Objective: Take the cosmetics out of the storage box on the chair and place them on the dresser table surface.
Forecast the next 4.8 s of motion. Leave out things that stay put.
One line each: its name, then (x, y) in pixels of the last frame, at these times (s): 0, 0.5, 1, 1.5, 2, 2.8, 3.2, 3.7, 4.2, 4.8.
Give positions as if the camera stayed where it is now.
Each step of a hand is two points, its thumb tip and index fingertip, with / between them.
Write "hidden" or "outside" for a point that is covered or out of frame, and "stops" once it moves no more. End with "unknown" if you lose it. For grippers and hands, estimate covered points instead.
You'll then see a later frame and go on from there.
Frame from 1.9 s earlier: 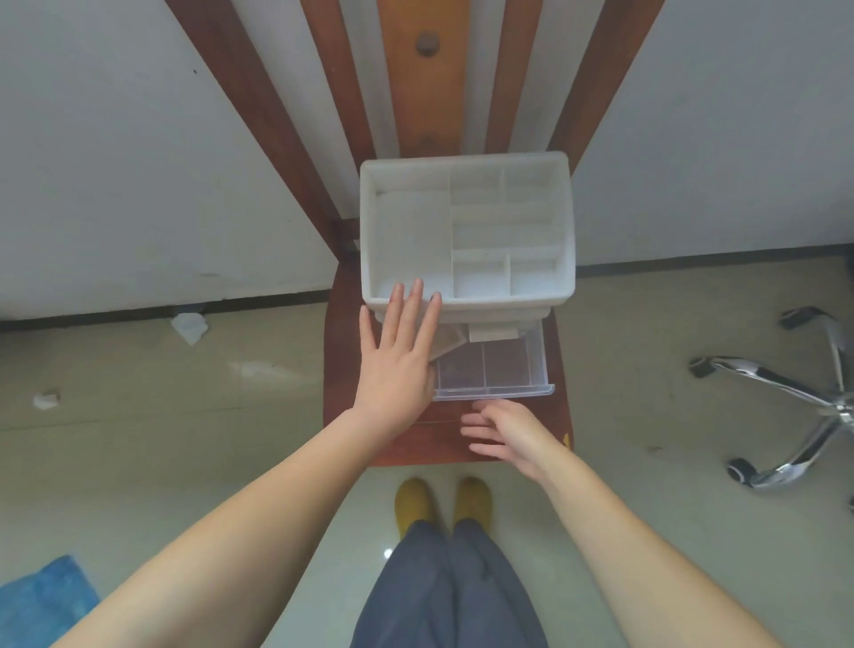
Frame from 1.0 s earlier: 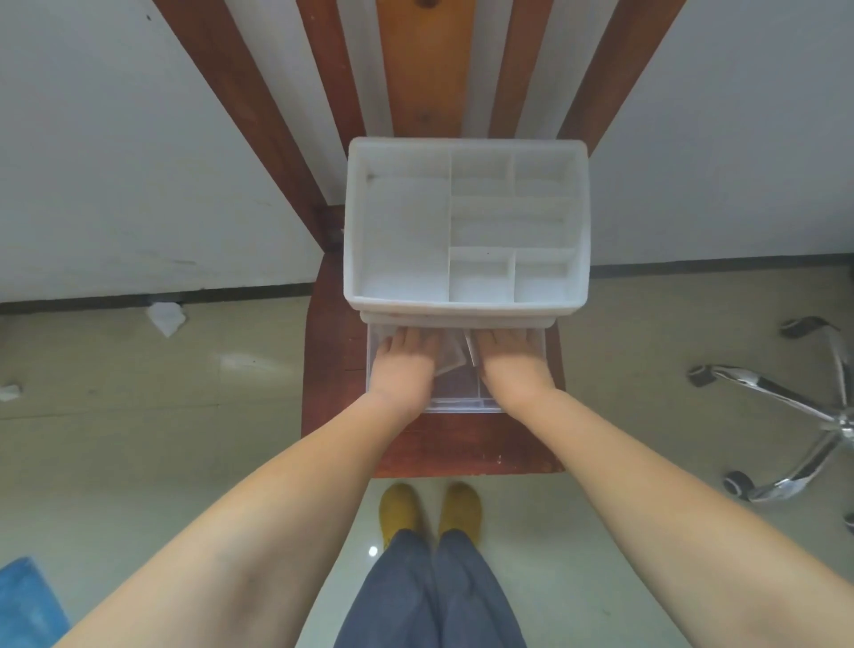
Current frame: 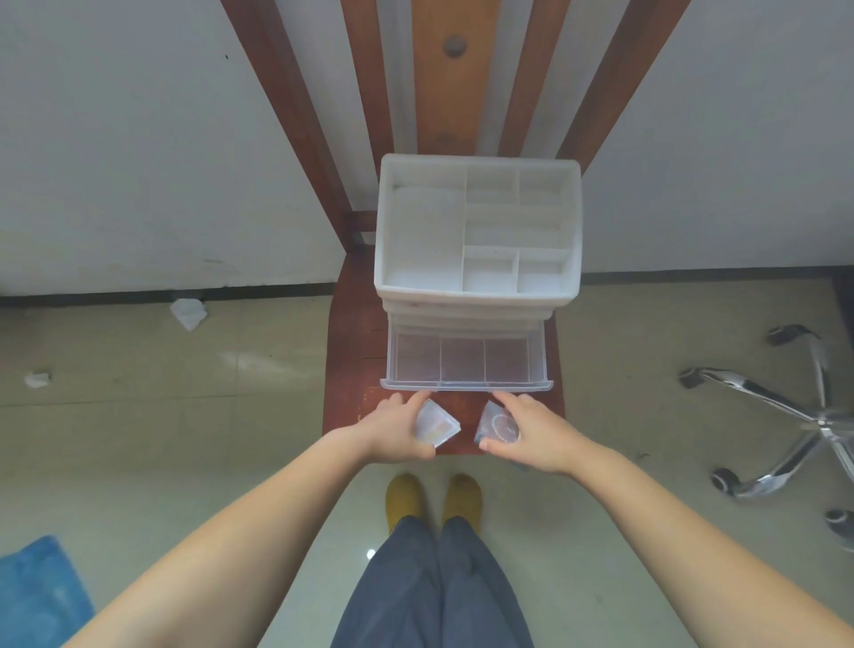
clear plastic drawer: (466, 359) (462, 330) stops
clear pastel eyeshadow palette: (435, 424) (437, 356) (353, 449) outside outside hidden hidden hidden hidden hidden
silver mirrored powder compact: (496, 425) (490, 355) (428, 417) outside outside hidden hidden hidden hidden hidden
left hand: (431, 450)/(432, 384) (429, 378)/(438, 307) (358, 481)/(333, 432) outside outside unknown
right hand: (478, 443)/(492, 385) (474, 370)/(486, 317) (421, 441)/(415, 367) outside outside unknown

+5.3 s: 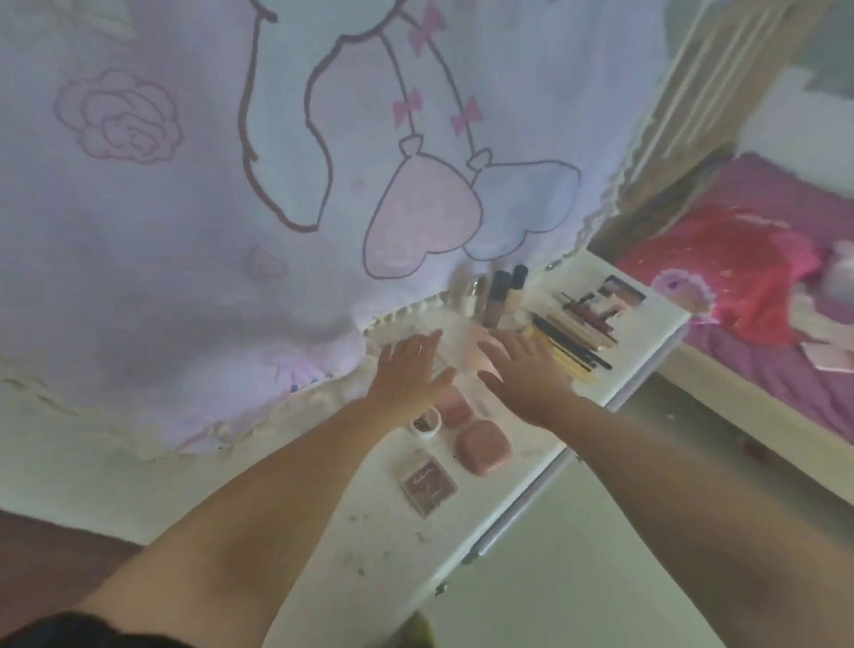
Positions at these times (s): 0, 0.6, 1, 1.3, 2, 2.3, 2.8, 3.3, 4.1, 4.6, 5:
left hand: (451, 366)/(436, 329) outside outside unknown
right hand: (480, 368)/(479, 338) outside unknown

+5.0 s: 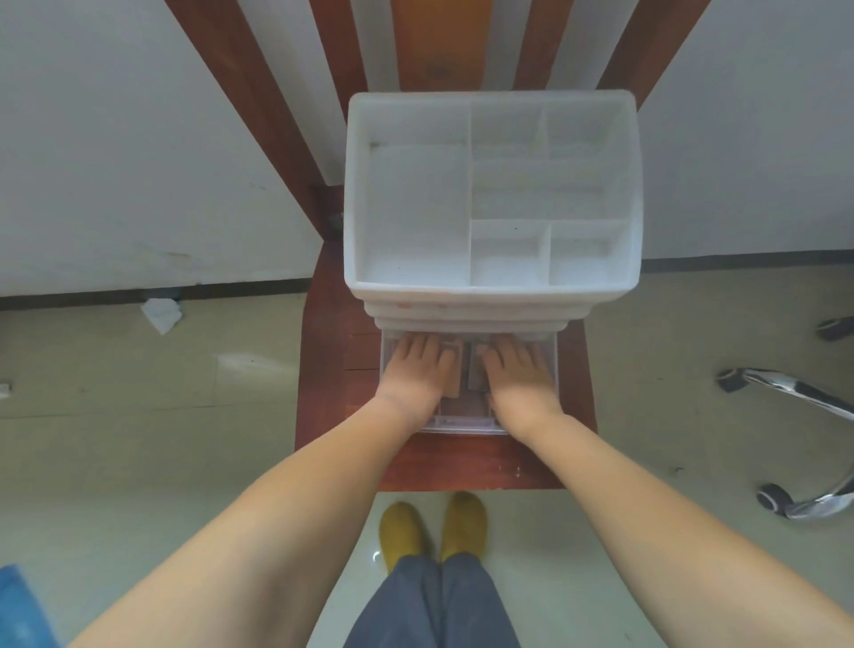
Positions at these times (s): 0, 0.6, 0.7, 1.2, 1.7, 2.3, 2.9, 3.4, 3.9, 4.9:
clear plastic drawer: (468, 385) (468, 385) (469, 385) (467, 339) (510, 381) hidden hidden hidden hidden hidden
peach-pink makeup palette: (442, 370) (444, 503) (446, 480) (443, 392) (291, 499) hidden hidden hidden hidden hidden
black nine-shade eyeshadow palette: (488, 369) (510, 510) (506, 477) (491, 387) (392, 471) hidden hidden hidden hidden hidden
left hand: (420, 382)/(441, 341) (439, 536)/(431, 436) (439, 513)/(428, 416) (435, 418)/(437, 328) (327, 527)/(278, 407) unknown
right hand: (501, 399)/(490, 356) (489, 515)/(500, 435) (487, 490)/(499, 419) (485, 404)/(495, 328) (423, 473)/(419, 351) outside unknown

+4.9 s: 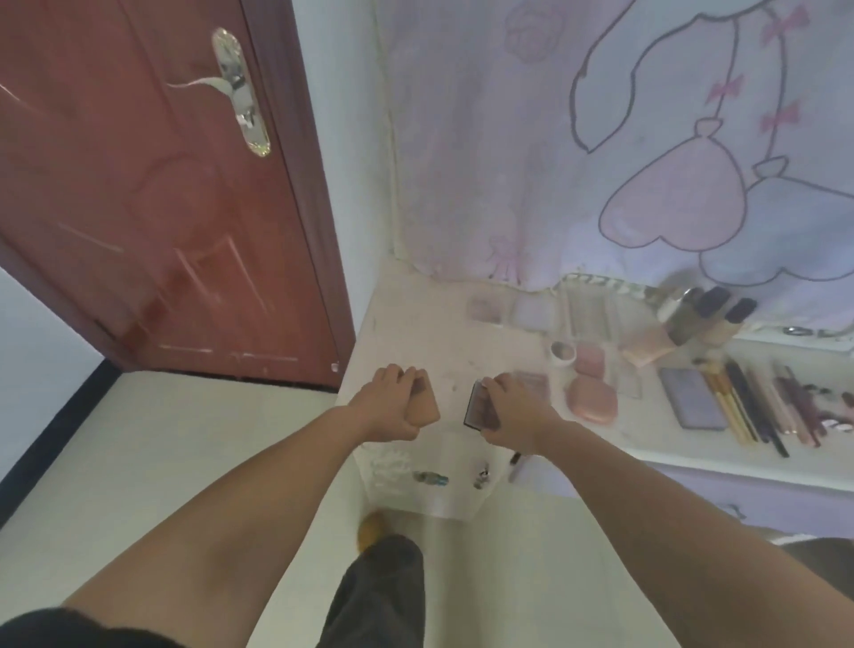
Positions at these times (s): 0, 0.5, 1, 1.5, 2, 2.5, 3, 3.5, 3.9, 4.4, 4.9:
peach-pink makeup palette: (422, 401) (433, 344) (416, 340) (414, 292) (416, 279) (412, 289) (403, 285) (396, 276) stops
black nine-shade eyeshadow palette: (480, 408) (473, 352) (483, 353) (483, 353) (483, 353) (483, 353) (483, 353) (483, 353) (473, 352) (427, 304) (403, 297)
left hand: (416, 427)/(415, 367) (426, 355)/(439, 316) (410, 328)/(405, 316) (406, 267)/(430, 286) (405, 254)/(432, 274) (394, 271)/(420, 283) (380, 282)/(396, 285) (376, 285)/(382, 281) (457, 336)/(466, 347) (414, 287)/(433, 301) (388, 272)/(414, 290)
right hand: (483, 428)/(486, 385) (469, 358)/(474, 325) (424, 353)/(423, 324) (404, 302)/(411, 268) (409, 279)/(412, 257) (437, 259)/(431, 258) (421, 257)/(415, 261) (437, 267)/(433, 263) (471, 354)/(475, 333) (417, 301)/(425, 289) (392, 295)/(398, 278)

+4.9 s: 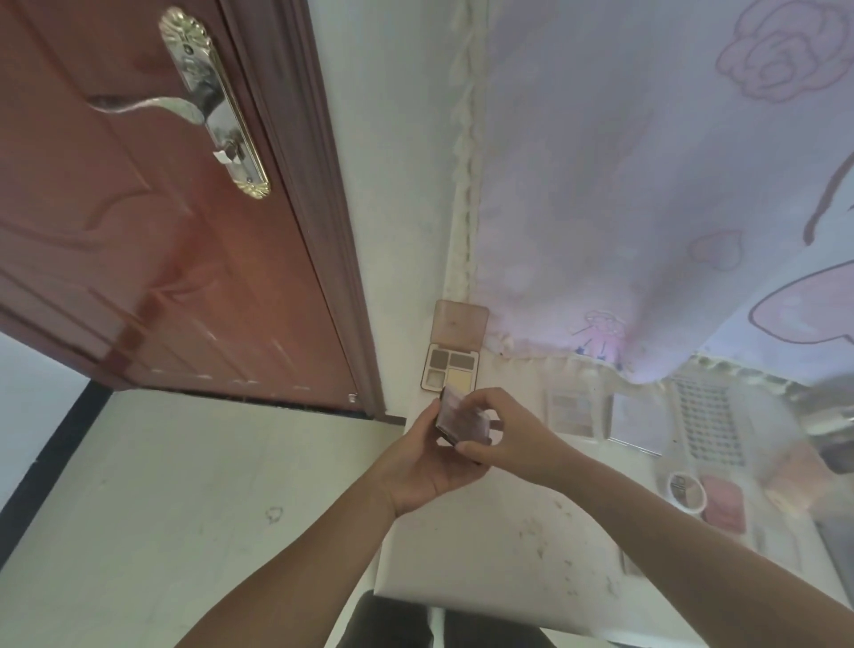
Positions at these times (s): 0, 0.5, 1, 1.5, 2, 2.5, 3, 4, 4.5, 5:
clear pastel eyeshadow palette: (572, 410) (572, 410) (572, 410) (561, 413) (547, 405) (532, 396) (505, 373) stops
silver mirrored powder compact: (639, 421) (639, 421) (639, 421) (639, 421) (639, 421) (639, 421) (639, 421) (616, 410) (566, 415) (529, 432)
black nine-shade eyeshadow palette: (463, 421) (438, 449) stops
left hand: (447, 400)/(481, 415) (412, 441)/(433, 433) (394, 419)/(401, 396) (537, 422)/(549, 428) (519, 382)/(563, 401) (506, 380)/(550, 394) (498, 392)/(509, 393) (589, 400)/(617, 425) (551, 395)/(572, 404) (510, 399)/(538, 414)
right hand: (456, 445)/(461, 406) (454, 387)/(446, 393) (480, 377)/(477, 375) (557, 433)/(552, 398) (533, 417)/(530, 384) (558, 361)/(554, 359) (530, 337)/(527, 341) (608, 433)/(608, 406) (549, 445)/(555, 401) (501, 444)/(514, 411)

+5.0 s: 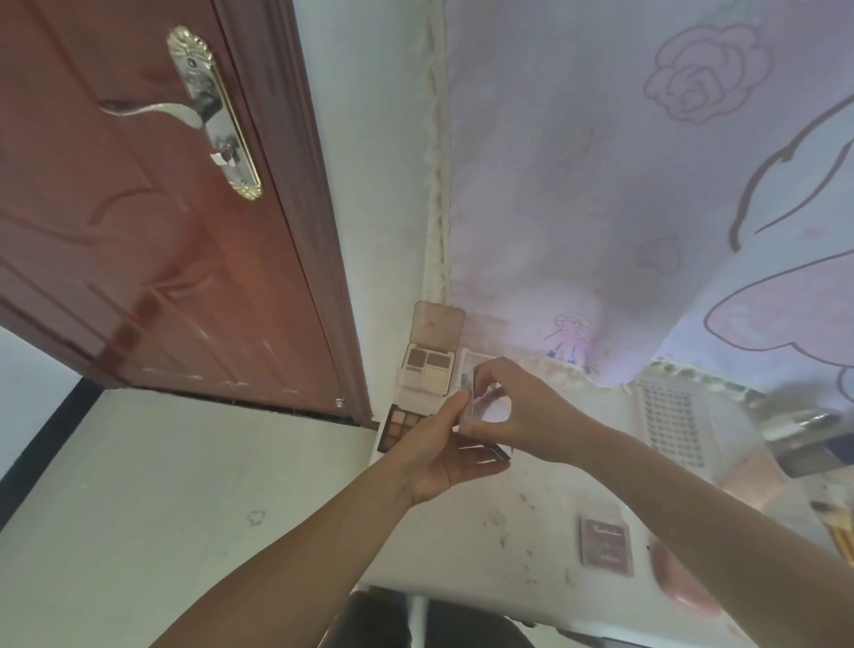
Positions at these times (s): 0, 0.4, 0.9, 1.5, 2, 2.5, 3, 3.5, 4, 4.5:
silver mirrored powder compact: (486, 417) (457, 426) (434, 419) (442, 410) (447, 401) (448, 388) (450, 391) (453, 405) (418, 434) (392, 503)
left hand: (473, 389)/(500, 406) (452, 385)/(485, 399) (437, 382)/(472, 395) (448, 408)/(454, 369) (435, 364)/(483, 387) (469, 423)/(456, 339) (439, 345)/(477, 369) (454, 366)/(488, 397) (400, 411)/(439, 429) (371, 483)/(375, 472)
right hand: (457, 426)/(472, 397) (429, 430)/(443, 399) (402, 431)/(416, 380) (458, 342)/(442, 350) (429, 413)/(430, 348) (447, 359)/(447, 384) (431, 404)/(442, 359) (432, 402)/(443, 361) (462, 398)/(468, 407) (415, 452)/(411, 450)

